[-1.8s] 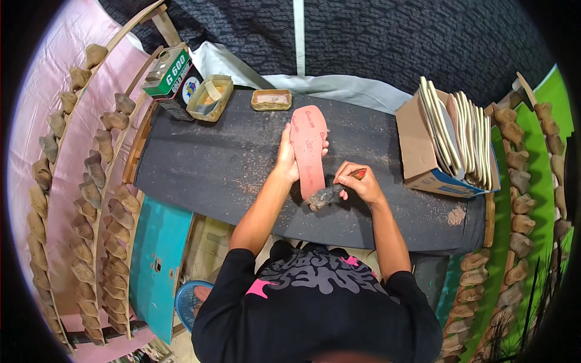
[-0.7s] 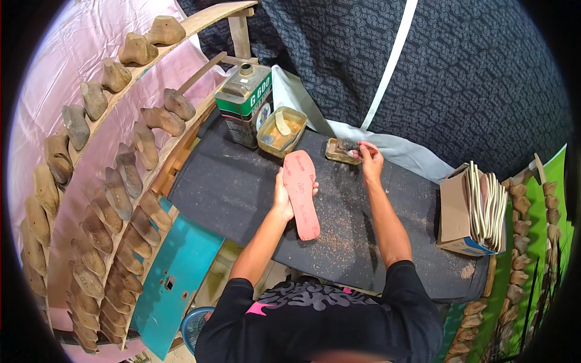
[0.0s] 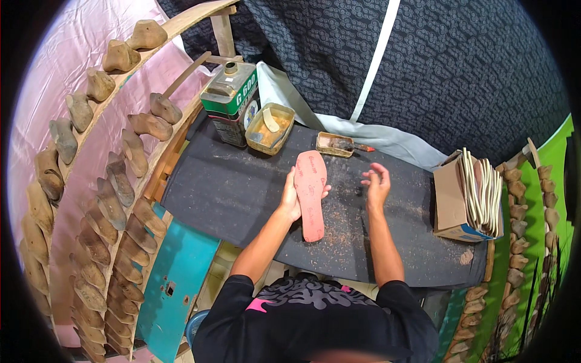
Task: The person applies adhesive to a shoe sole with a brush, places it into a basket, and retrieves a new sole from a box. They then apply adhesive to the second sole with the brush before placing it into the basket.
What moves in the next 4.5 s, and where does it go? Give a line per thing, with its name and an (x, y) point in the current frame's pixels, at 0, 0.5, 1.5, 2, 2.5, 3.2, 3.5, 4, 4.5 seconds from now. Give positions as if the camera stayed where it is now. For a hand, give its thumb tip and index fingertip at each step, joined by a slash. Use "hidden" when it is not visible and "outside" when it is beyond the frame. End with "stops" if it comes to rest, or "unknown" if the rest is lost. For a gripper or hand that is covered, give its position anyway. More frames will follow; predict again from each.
pink shoe sole with printed lettering: (310, 194) (323, 214) (297, 307) (248, 355) outside (222, 348) (219, 348) (212, 347) (216, 345)
left hand: (291, 166)/(319, 169) (306, 185)/(329, 188) (265, 296)/(275, 279) (245, 345)/(233, 336) (232, 361)/(228, 355) (231, 348)/(227, 346) (229, 349)/(225, 347) (234, 349)/(222, 344) (236, 346)/(227, 342)
right hand: (372, 171)/(374, 164) (340, 201)/(340, 192) (301, 287)/(296, 285) (251, 338)/(249, 336) (240, 361)/(238, 358) (233, 343)/(228, 336) (231, 344)/(225, 336) (234, 350)/(221, 341) (236, 347)/(224, 339)

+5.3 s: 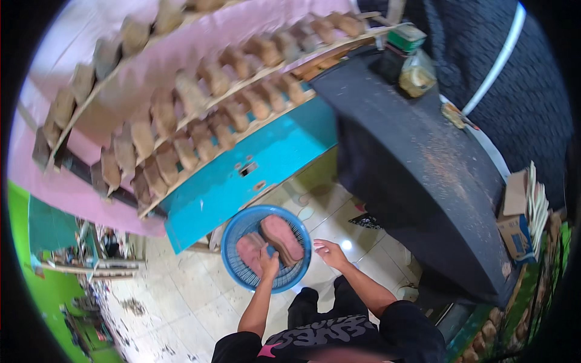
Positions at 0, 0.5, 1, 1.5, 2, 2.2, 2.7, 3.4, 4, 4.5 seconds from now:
brown shoe sole: hidden hidden hidden hidden (534, 193) (534, 193) (533, 194) (532, 186) (478, 155) (449, 127)
left hand: (278, 253)/(267, 242) (407, 187)/(410, 177) (481, 191)/(484, 187) (500, 173)/(502, 173) (522, 184)/(524, 184) (528, 194)/(530, 193) (526, 193)/(527, 192) (531, 187)/(529, 182) (477, 145)/(473, 145) (440, 102)/(450, 112)
right hand: (319, 250)/(315, 241) (451, 229)/(453, 219) (499, 254)/(500, 248) (513, 236)/(513, 232) (526, 229)/(529, 226) (529, 223)/(532, 220) (527, 215)/(529, 214) (532, 218)/(527, 212) (480, 185)/(475, 184) (452, 159)/(446, 157)

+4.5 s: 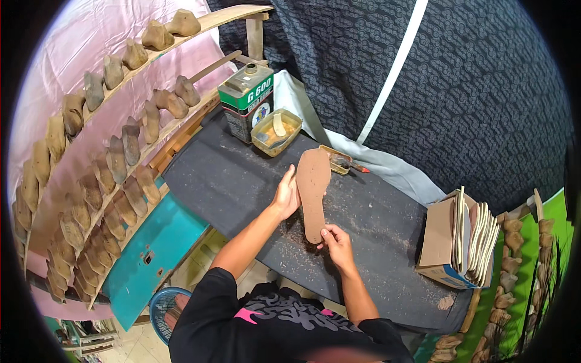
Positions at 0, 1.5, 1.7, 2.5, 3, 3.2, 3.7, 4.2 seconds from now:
glue brush with red handle: (349, 165) (358, 163) (343, 173) (338, 197) (345, 206) (372, 206) (371, 221) (385, 222)
brown shoe sole: (312, 194) (298, 185) (301, 186) (314, 199) (319, 213) (326, 220) (337, 225) (339, 224)
left hand: (295, 166)/(317, 169) (284, 164)/(314, 171) (287, 166)/(316, 173) (303, 178)/(329, 192) (309, 188)/(337, 204) (318, 195)/(344, 212) (330, 199)/(354, 218) (332, 193)/(358, 207)
right hand: (323, 230)/(318, 228) (374, 168)/(375, 168) (360, 178)/(362, 176) (356, 197)/(357, 197) (362, 208)/(362, 208) (381, 211)/(382, 212) (381, 223)/(381, 223) (395, 226)/(395, 226)

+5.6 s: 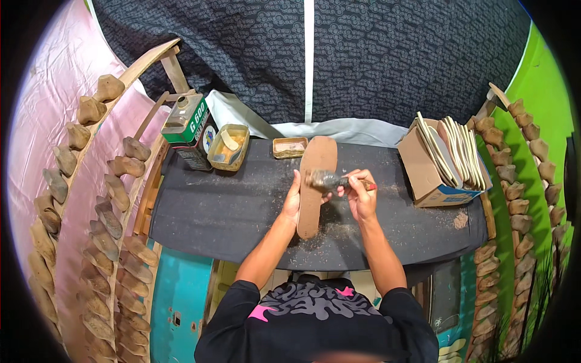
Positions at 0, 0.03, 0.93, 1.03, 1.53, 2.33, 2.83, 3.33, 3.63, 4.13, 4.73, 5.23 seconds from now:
glue brush with red handle: (337, 181) (334, 186) (338, 197) (342, 190) (336, 202) (326, 218) (330, 200) (326, 196) (343, 183) (338, 219) (377, 204) (391, 205)
brown shoe sole: (314, 185) (313, 186) (318, 184) (323, 180) (319, 183) (305, 184) (298, 184) (297, 186) (308, 195) (311, 205) (343, 203) (362, 209)
left hand: (294, 169)/(323, 169) (293, 169)/(322, 170) (303, 175)/(323, 174) (304, 178)/(322, 174) (305, 185)/(316, 176) (292, 185)/(303, 175) (284, 187)/(294, 176) (283, 192)/(294, 181) (296, 199)/(304, 189) (281, 193)/(319, 190) (320, 186)/(348, 185) (348, 188)/(368, 188)
right hand: (353, 178)/(353, 179) (351, 181)/(351, 183) (353, 191)/(352, 192) (358, 186)/(357, 187) (350, 196)/(349, 198) (337, 207)/(338, 211) (340, 197)/(340, 201) (340, 191)/(340, 193) (355, 183)/(353, 185) (351, 208)/(351, 211) (390, 194)/(390, 198) (405, 195)/(404, 198)

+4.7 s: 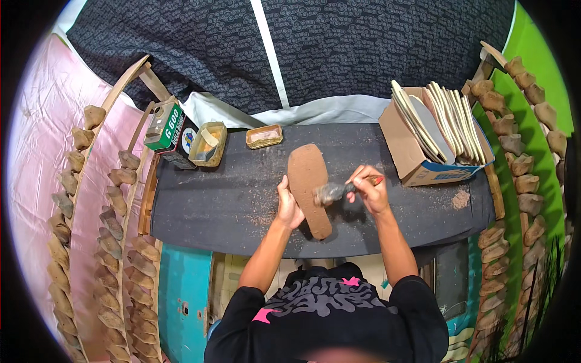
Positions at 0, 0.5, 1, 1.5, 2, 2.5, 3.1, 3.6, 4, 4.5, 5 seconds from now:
glue brush with red handle: (344, 189) (365, 188) (386, 164) (382, 171) (367, 174) (325, 168) (281, 164) (270, 159) (269, 128) (275, 129) (275, 131)
brown shoe sole: (310, 190) (332, 194) (345, 195) (341, 199) (326, 200) (301, 196) (257, 181) (226, 175) (226, 182) (229, 190) (241, 194)
left hand: (282, 174)/(315, 169) (308, 174)/(337, 171) (318, 175)/(346, 172) (312, 176)/(342, 172) (299, 178)/(328, 172) (278, 175)/(307, 169) (237, 163)/(265, 153) (207, 164)/(230, 151) (208, 171)/(231, 158) (212, 178)/(234, 166) (223, 178)/(248, 167)
right hand: (359, 177)/(359, 180) (377, 176)/(377, 180) (397, 160)/(395, 162) (393, 166)/(391, 168) (378, 169)/(378, 172) (341, 161)/(341, 164) (299, 159)/(301, 163) (288, 150)/(289, 152) (281, 121)/(282, 121) (294, 120)/(296, 119) (302, 135)/(308, 128)

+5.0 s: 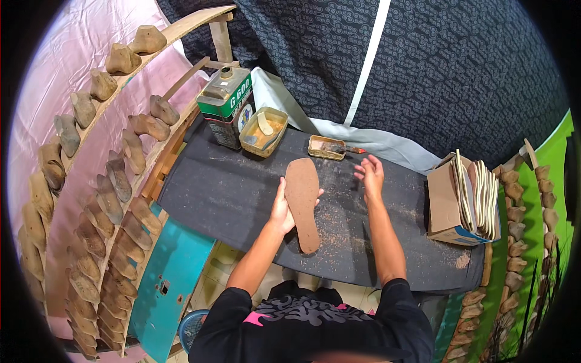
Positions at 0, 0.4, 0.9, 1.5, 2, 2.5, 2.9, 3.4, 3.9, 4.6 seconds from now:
brown shoe sole: (303, 203) (313, 213) (305, 269) (249, 333) (222, 348) (218, 347) (218, 346) (218, 346) (208, 345) (208, 345)
left hand: (281, 177)/(309, 176) (288, 186)/(316, 186) (275, 253)/(302, 243) (246, 340)/(242, 331) (224, 352)/(220, 350) (223, 350)/(215, 350) (226, 349)/(216, 349) (224, 350)/(214, 350) (216, 345)/(202, 341) (278, 288)/(278, 279)
right hand: (365, 162)/(368, 157) (333, 211)/(330, 201) (316, 267)/(312, 247) (254, 328)/(246, 315) (226, 345)/(221, 337) (222, 344)/(215, 336) (222, 344)/(215, 336) (224, 343)/(215, 334) (231, 335)/(220, 325) (386, 283)/(386, 275)

